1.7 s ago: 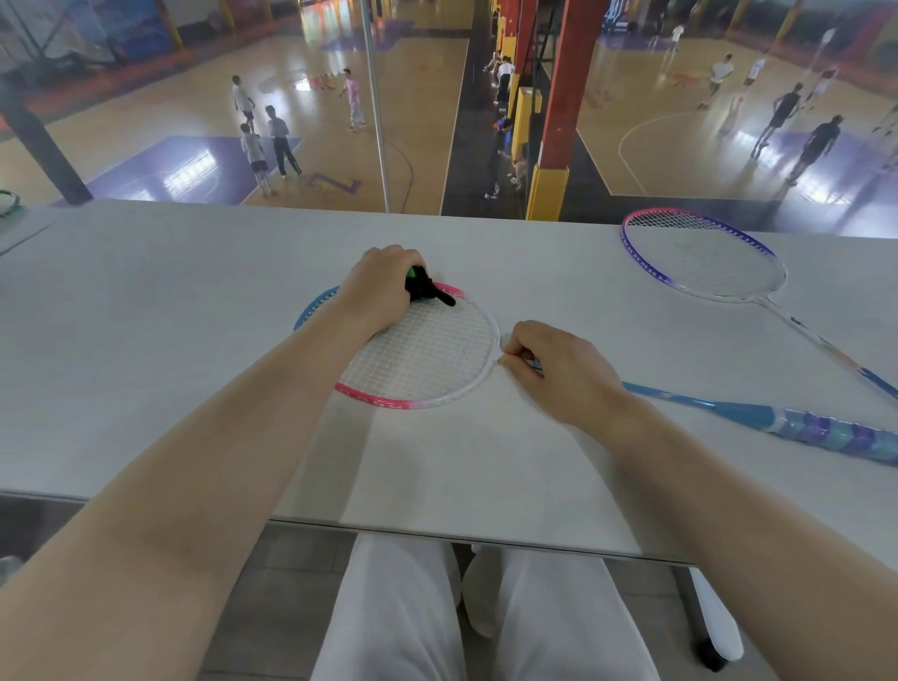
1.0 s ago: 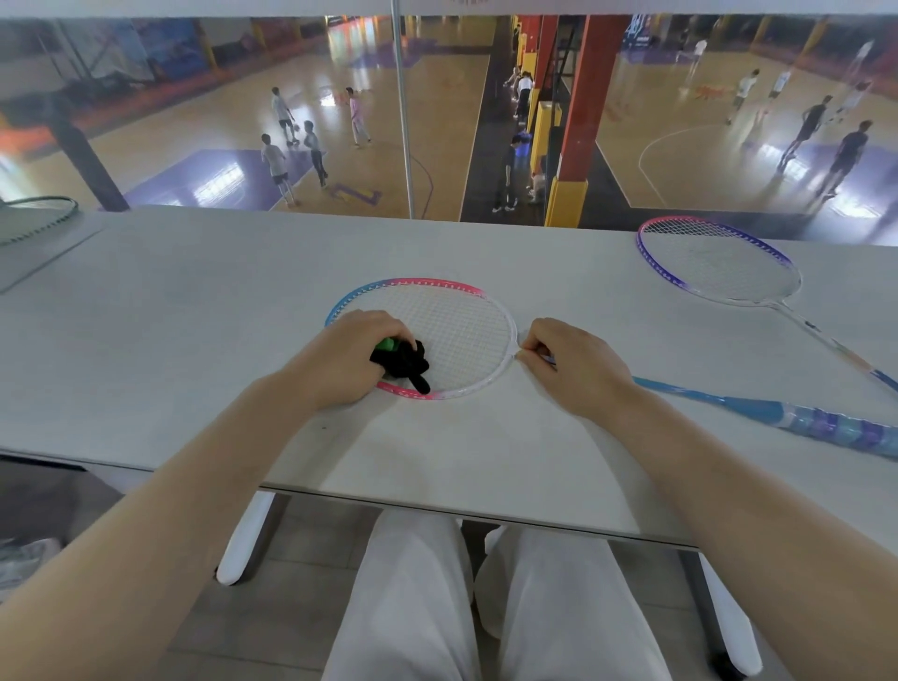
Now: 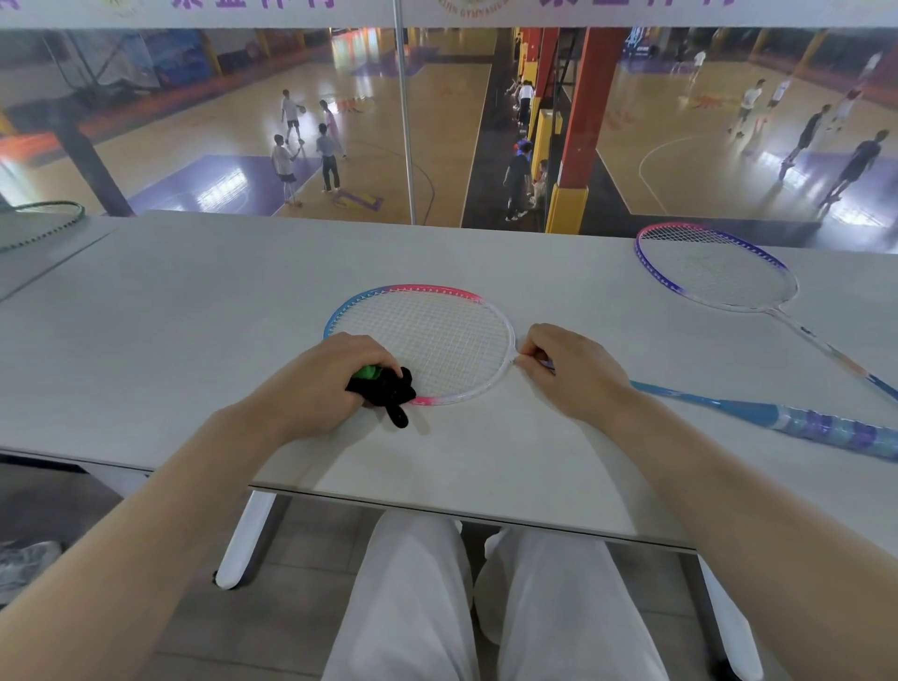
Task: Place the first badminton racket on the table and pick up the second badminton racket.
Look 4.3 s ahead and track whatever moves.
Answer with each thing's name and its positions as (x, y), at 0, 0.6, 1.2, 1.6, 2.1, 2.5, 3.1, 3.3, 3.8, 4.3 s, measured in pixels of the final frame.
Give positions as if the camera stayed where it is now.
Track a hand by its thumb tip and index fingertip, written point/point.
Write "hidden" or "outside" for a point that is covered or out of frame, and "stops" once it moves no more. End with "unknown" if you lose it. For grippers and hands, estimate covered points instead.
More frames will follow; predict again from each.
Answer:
green towel with black trim: (377, 383) (422, 295) (404, 328) (362, 371) (408, 296) (409, 297) (362, 367) (373, 335) (406, 285) (363, 337)
left hand: (364, 388)/(398, 377) (400, 302)/(424, 292) (381, 332)/(416, 324) (343, 373)/(381, 365) (388, 299)/(411, 293) (387, 301)/(415, 295) (343, 371)/(379, 362) (352, 338)/(386, 327) (386, 289)/(405, 280) (344, 339)/(378, 330)

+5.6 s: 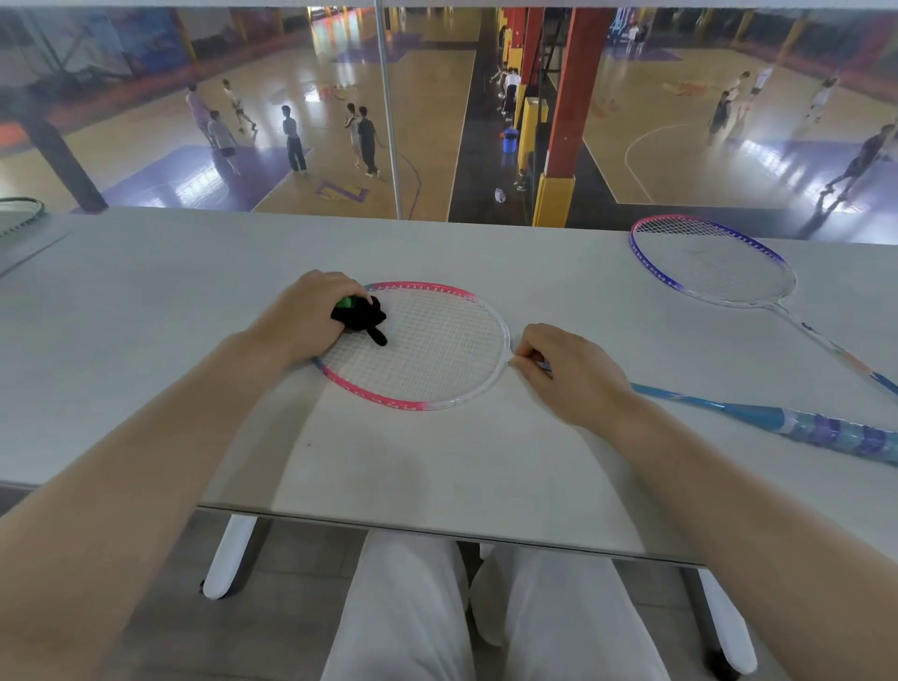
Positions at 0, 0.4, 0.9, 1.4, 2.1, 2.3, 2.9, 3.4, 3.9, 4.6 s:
pink and light blue badminton racket: (508, 354) (509, 353) (507, 355) (509, 354) (511, 355) (511, 354) (510, 356) (509, 359) (513, 348) (521, 253)
green towel with black trim: (355, 312) (320, 371) (344, 297) (336, 309) (334, 389) (362, 409) (331, 301) (324, 320) (262, 365) (337, 377)
left hand: (332, 317)/(363, 305) (308, 373)/(337, 358) (315, 306)/(346, 293) (315, 317)/(345, 306) (320, 393)/(355, 374) (355, 406)/(383, 395) (304, 308)/(338, 299) (302, 322)/(337, 316) (239, 373)/(288, 344) (374, 401)/(351, 371)
right hand: (520, 357)/(532, 365) (520, 357)/(533, 365) (519, 358)/(533, 365) (518, 357)/(531, 364) (519, 358)/(533, 366) (520, 359)/(532, 365) (520, 359)/(533, 366) (517, 358)/(530, 365) (522, 351)/(533, 361) (519, 268)/(531, 269)

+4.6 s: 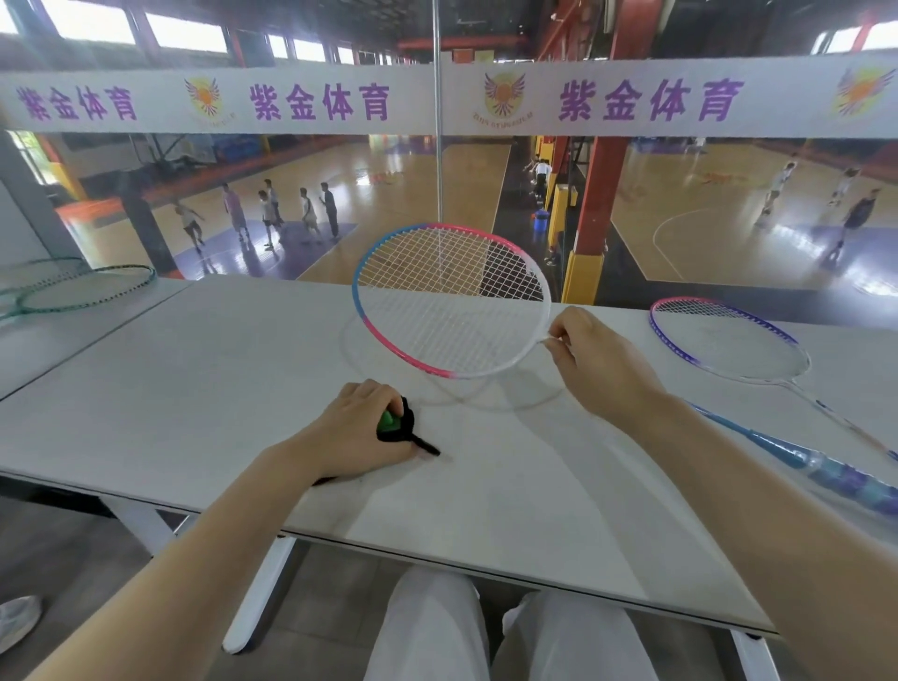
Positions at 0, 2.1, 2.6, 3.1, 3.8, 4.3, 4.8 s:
pink and light blue badminton racket: (547, 327) (623, 227) (651, 277) (557, 300) (535, 316) (515, 307) (507, 310)
green towel with black trim: (391, 421) (377, 438) stops
left hand: (418, 446)/(399, 419) (626, 451)/(626, 449) (475, 368)/(471, 370) (388, 326)/(378, 337) (387, 309)/(389, 319) (380, 300)/(384, 302) (379, 293)/(381, 294)
right hand: (545, 339)/(556, 341) (607, 226)/(606, 231) (630, 290)/(624, 280) (705, 297)/(703, 288) (702, 324)/(690, 334) (665, 319)/(675, 332) (651, 327)/(655, 332)

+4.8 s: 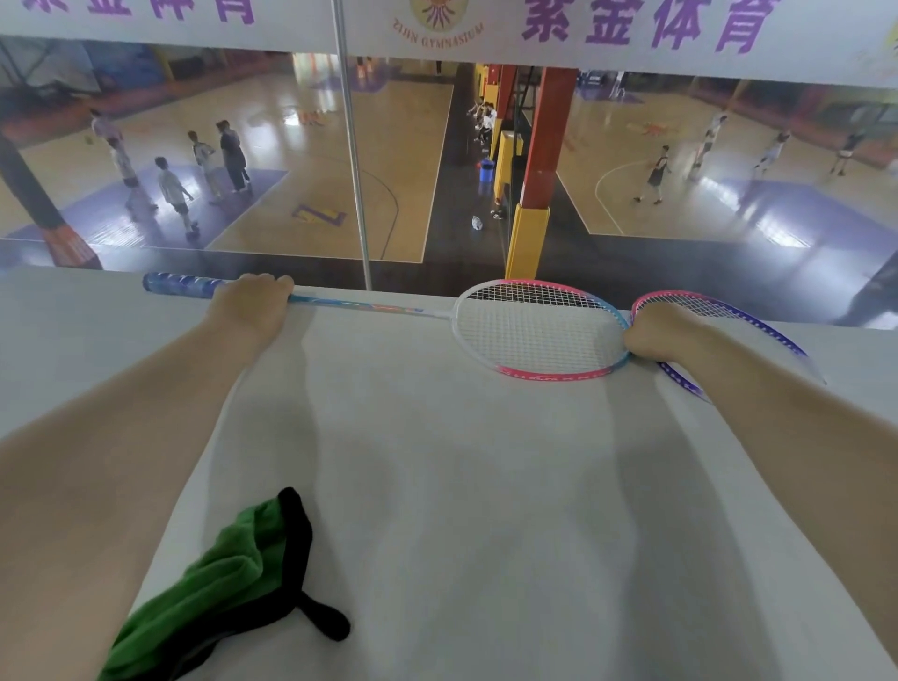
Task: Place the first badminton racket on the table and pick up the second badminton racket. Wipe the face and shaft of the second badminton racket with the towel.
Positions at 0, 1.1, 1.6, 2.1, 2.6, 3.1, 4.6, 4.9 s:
purple, pink and white badminton racket: (793, 404) (793, 404) (793, 404) (801, 419) (808, 407) (621, 420) (468, 413) (452, 403)
green towel with black trim: (217, 590) (217, 590) (217, 590) (217, 590) (217, 590) (217, 590) (234, 586) (341, 545)
left hand: (272, 295)/(276, 295) (417, 383)/(418, 366) (568, 492)/(574, 460) (611, 535)/(617, 499) (623, 546)/(630, 510) (490, 540)/(501, 517) (213, 518)/(233, 513) (248, 531)/(312, 497)
right hand: (637, 338)/(643, 345) (715, 414)/(729, 435) outside outside outside (854, 567)/(826, 558) (648, 534)/(637, 540) (618, 535)/(613, 543)

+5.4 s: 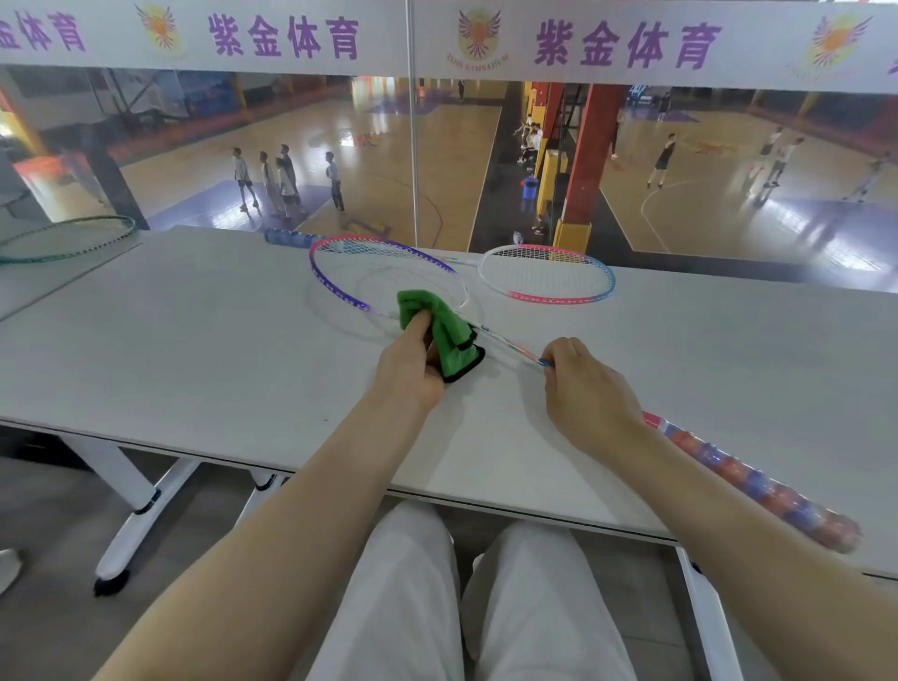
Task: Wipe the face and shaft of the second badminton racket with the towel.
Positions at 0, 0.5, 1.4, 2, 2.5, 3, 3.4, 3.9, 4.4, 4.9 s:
purple, pink and white badminton racket: (460, 317) (456, 315) (458, 310) (486, 312) (502, 307) (506, 328) (514, 343) (511, 350) (517, 351) (509, 363)
green towel with black trim: (443, 334) (450, 322) (432, 341) (389, 344) (358, 321) (335, 316) (332, 315) (325, 312) (355, 302) (397, 306)
left hand: (434, 311)/(444, 314) (446, 316)/(448, 315) (437, 331)/(439, 331) (385, 324)/(383, 320) (348, 300)/(354, 293) (332, 279)/(338, 292) (344, 277)/(348, 297) (362, 285)/(358, 307) (395, 282)/(388, 303) (431, 288)/(425, 303)
right hand: (559, 369)/(552, 370) (549, 369)/(548, 371) (564, 354)/(565, 358) (591, 357)/(589, 362) (611, 354)/(610, 358) (612, 371)/(614, 376) (617, 369)/(628, 379) (621, 365)/(638, 373) (631, 356)/(638, 364) (617, 354)/(627, 361)

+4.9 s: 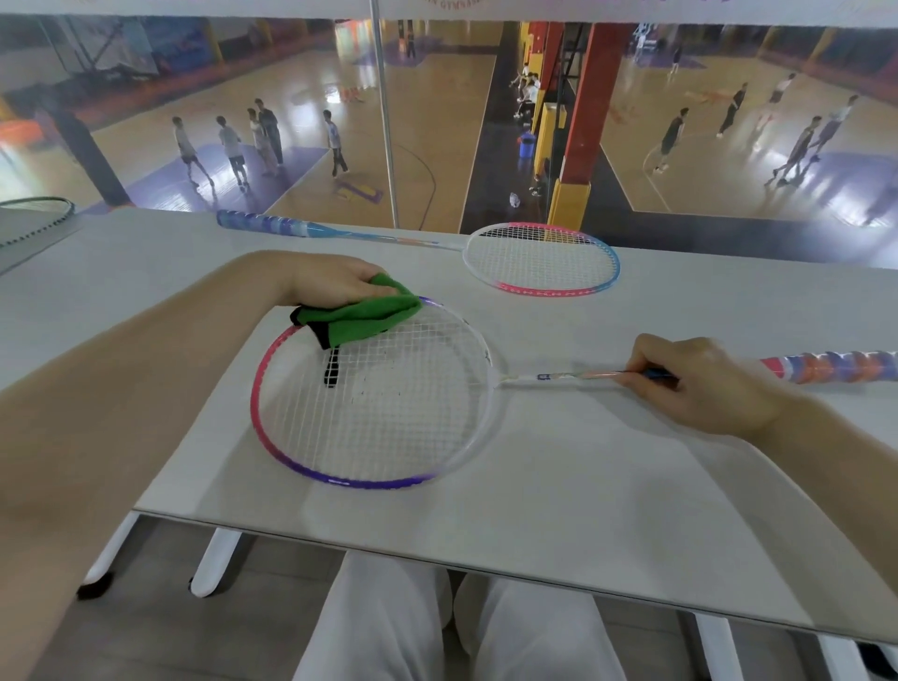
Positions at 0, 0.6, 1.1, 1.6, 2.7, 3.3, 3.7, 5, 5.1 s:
purple, pink and white badminton racket: (497, 381) (479, 388) (472, 388) (475, 403) (529, 365) (504, 354) (490, 326) (358, 266) (356, 268)
green towel with black trim: (362, 313) (421, 364) (417, 365) (372, 341) (305, 326) (299, 328) (323, 320) (292, 314) (299, 315)
left hand: (402, 291)/(398, 307) (469, 370)/(458, 375) (461, 372)/(457, 377) (413, 331)/(410, 338) (327, 289)/(333, 299) (290, 293)/(291, 293) (293, 298)/(313, 289) (267, 290)/(282, 283) (273, 291)/(287, 285)
right hand: (626, 376)/(638, 379) (593, 366)/(605, 364) (590, 374)/(603, 374) (608, 387)/(624, 391) (656, 379)/(677, 387) (629, 382)/(652, 392) (605, 381)/(623, 395) (601, 436)/(655, 446) (595, 436)/(647, 442)

